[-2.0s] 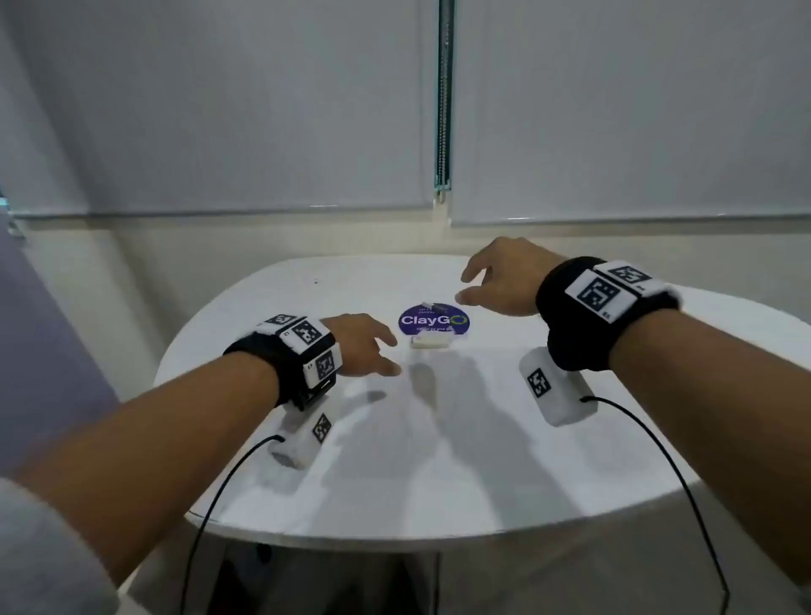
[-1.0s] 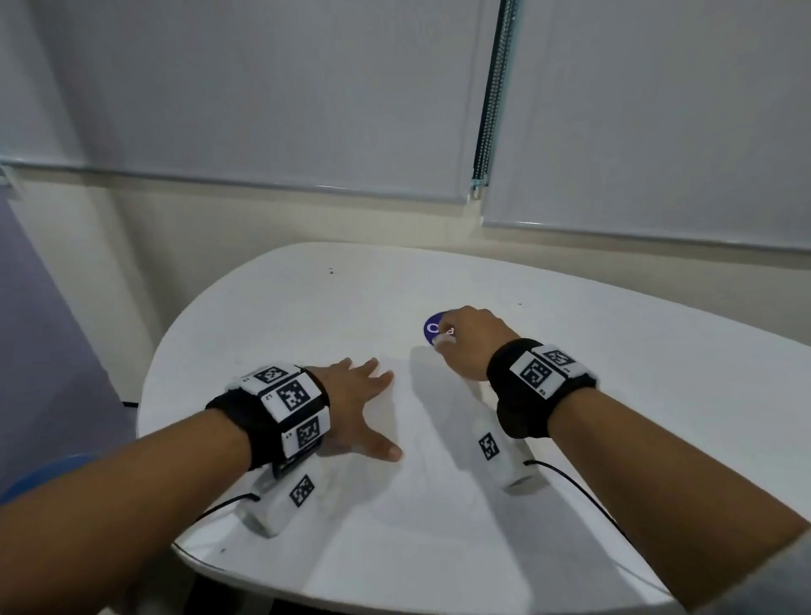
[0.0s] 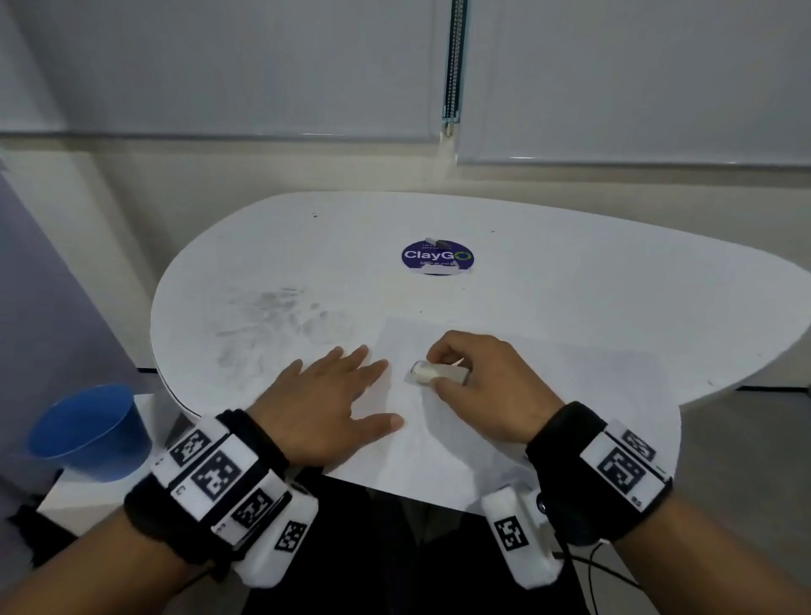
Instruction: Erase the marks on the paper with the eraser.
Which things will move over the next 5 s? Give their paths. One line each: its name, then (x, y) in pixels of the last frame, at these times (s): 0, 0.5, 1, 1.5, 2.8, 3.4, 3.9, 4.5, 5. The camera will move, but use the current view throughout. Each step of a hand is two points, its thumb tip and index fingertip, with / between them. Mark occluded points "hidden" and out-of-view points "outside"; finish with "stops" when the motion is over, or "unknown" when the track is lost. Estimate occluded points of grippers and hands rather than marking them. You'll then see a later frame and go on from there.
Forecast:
white eraser: (438, 373) (423, 377) (409, 377) (393, 371) (388, 390) (378, 398) (396, 364) (382, 388) (389, 402)
white sheet of paper: (520, 425) (530, 426) (533, 418) (529, 413) (530, 412) (527, 407) (524, 409) stops
left hand: (400, 415)/(386, 355) (392, 412)/(375, 364) (366, 412)/(361, 373) (370, 405)/(365, 358) (384, 416)/(367, 357) (384, 416)/(367, 356) (381, 419)/(366, 356) (387, 421)/(366, 356) (389, 420)/(365, 356)
right hand: (434, 375)/(431, 368) (416, 383)/(420, 375) (405, 382)/(398, 373) (399, 373)/(384, 360) (398, 390)/(379, 380) (388, 399)/(371, 387) (405, 366)/(390, 356) (401, 384)/(375, 380) (402, 396)/(382, 391)

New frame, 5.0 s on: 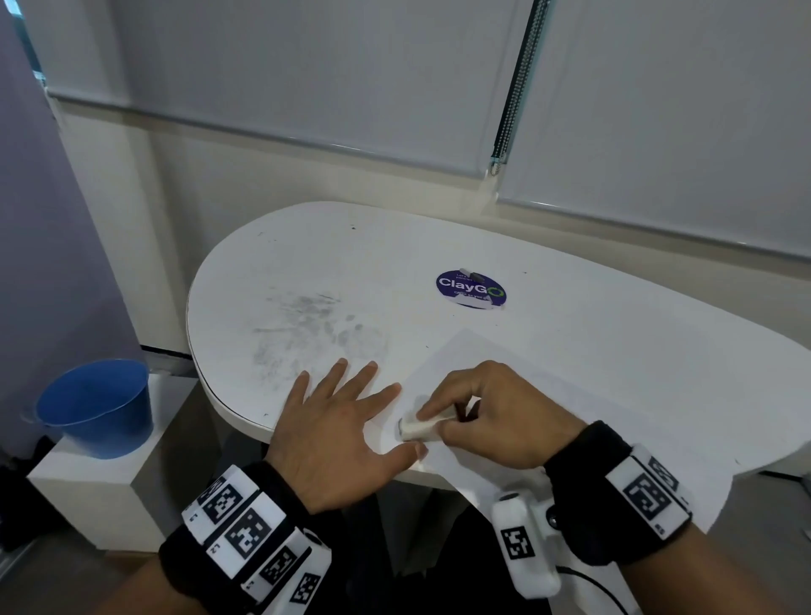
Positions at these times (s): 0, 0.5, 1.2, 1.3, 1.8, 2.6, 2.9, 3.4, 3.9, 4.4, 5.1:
white eraser: (424, 429) (431, 407) (422, 420) (429, 415) (446, 395) (426, 424) (450, 400) (422, 428) (448, 388) (430, 405) (444, 356)
white sheet of paper: (553, 462) (541, 457) (541, 459) (541, 461) (542, 459) (542, 459) (542, 459) (542, 460) (539, 465) stops
right hand: (438, 425)/(419, 417) (438, 418)/(426, 407) (432, 428)/(416, 416) (442, 418)/(425, 410) (451, 405)/(440, 395) (437, 429)/(426, 424) (464, 407)/(450, 400) (434, 427)/(418, 415) (456, 388)/(444, 382) (435, 403)/(426, 398) (443, 353)/(446, 351)

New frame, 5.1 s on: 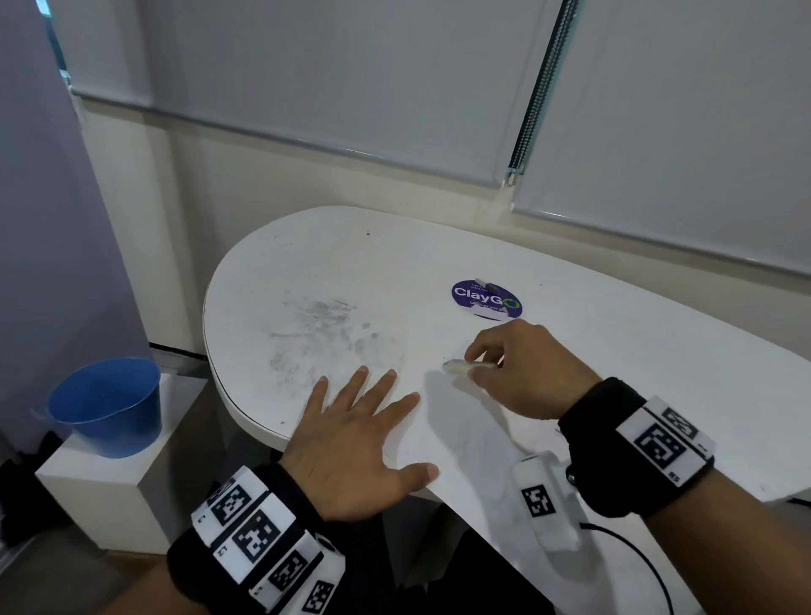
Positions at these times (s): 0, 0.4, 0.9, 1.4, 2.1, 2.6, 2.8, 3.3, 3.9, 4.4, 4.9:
white eraser: (464, 369) (462, 384) (447, 403) (453, 378) (482, 429) (481, 437) (503, 424) (483, 421) (515, 414) (491, 402) (474, 403)
white sheet of paper: (558, 487) (555, 485) (553, 484) (551, 486) (536, 513) (546, 517) (548, 519) (549, 517) (551, 518) (551, 509) (557, 509)
left hand: (433, 466)/(416, 386) (438, 461)/(414, 384) (440, 459)/(417, 383) (434, 465)/(416, 387) (434, 458)/(427, 396) (444, 468)/(436, 403) (447, 469)/(437, 407) (447, 470)/(436, 404) (448, 470)/(439, 405) (445, 465)/(466, 419) (445, 464)/(467, 418)
right hand: (463, 366)/(466, 364) (461, 379)/(458, 379) (455, 394)/(443, 393) (451, 373)/(457, 373) (487, 432)/(479, 430) (487, 455)/(471, 428) (507, 437)/(494, 421) (497, 431)/(489, 445) (528, 415)/(524, 424) (504, 405)/(483, 393) (487, 412)/(489, 432)

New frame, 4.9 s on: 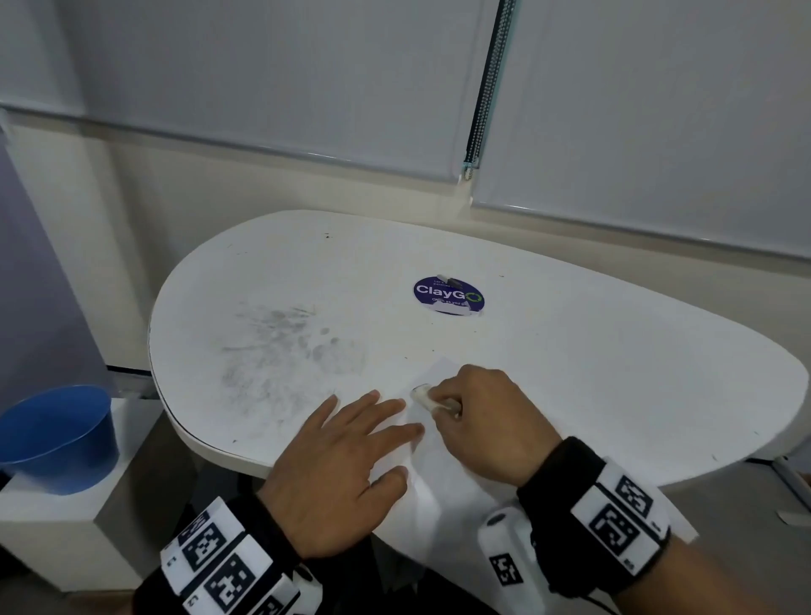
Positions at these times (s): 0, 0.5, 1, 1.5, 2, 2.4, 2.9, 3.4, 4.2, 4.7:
white eraser: (433, 401) (467, 387) (449, 400) (454, 397) (450, 401) (441, 409) (437, 414) (446, 402) (458, 383) (444, 399)
right hand: (446, 409)/(450, 429) (474, 385)/(463, 391) (456, 401)/(450, 427) (462, 397)/(445, 394) (449, 400)/(438, 414) (449, 408)/(437, 403) (439, 420)/(432, 403) (457, 401)/(443, 386) (473, 380)/(453, 373) (452, 394)/(439, 392)

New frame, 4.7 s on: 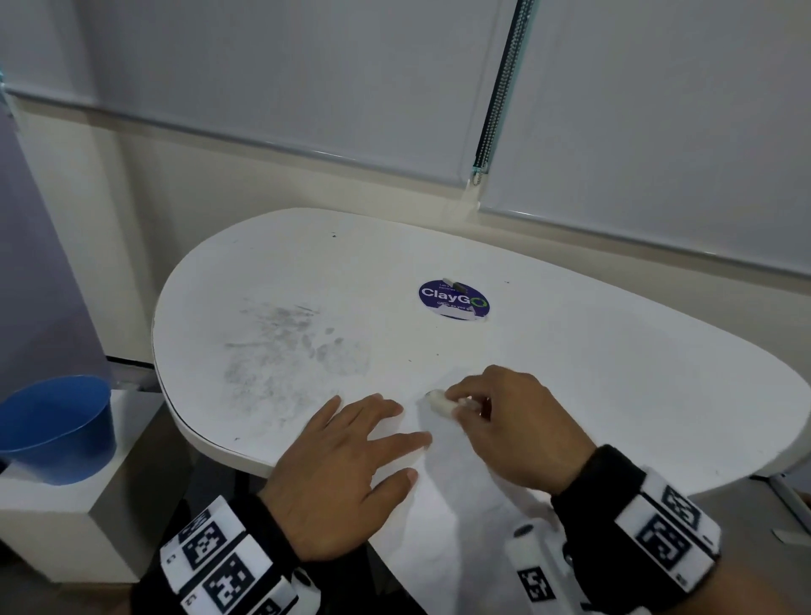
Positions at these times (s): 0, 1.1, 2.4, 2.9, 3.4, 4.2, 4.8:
white eraser: (449, 404) (465, 403) (456, 396) (403, 428) (409, 454) (402, 457) (391, 426)
white sheet of paper: (517, 512) (540, 496) (533, 493) (527, 490) (530, 492) (530, 492) (526, 483)
left hand: (412, 472)/(437, 426) (417, 465)/(388, 397) (418, 469)/(383, 386) (412, 474)/(374, 381) (416, 472)/(374, 381) (412, 475)/(371, 381) (411, 472)/(368, 380)
right hand: (457, 400)/(444, 397) (480, 399)/(451, 390) (468, 393)/(440, 383) (411, 420)/(382, 406) (417, 450)/(400, 452) (414, 453)/(379, 449) (399, 422)/(387, 440)

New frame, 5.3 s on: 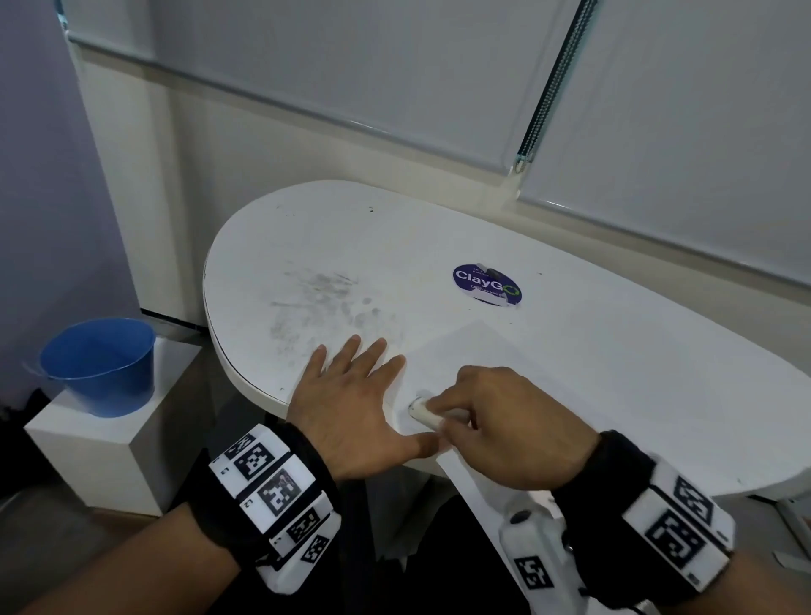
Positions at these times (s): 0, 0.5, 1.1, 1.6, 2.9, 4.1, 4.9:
white eraser: (431, 415) (419, 411) (419, 415) (425, 417) (427, 415) (436, 401) (443, 399)
right hand: (448, 412)/(459, 437) (428, 399)/(403, 403) (431, 408)/(411, 416) (438, 413)/(416, 419) (428, 413)/(409, 416) (447, 404)/(424, 394) (455, 396)/(433, 392)

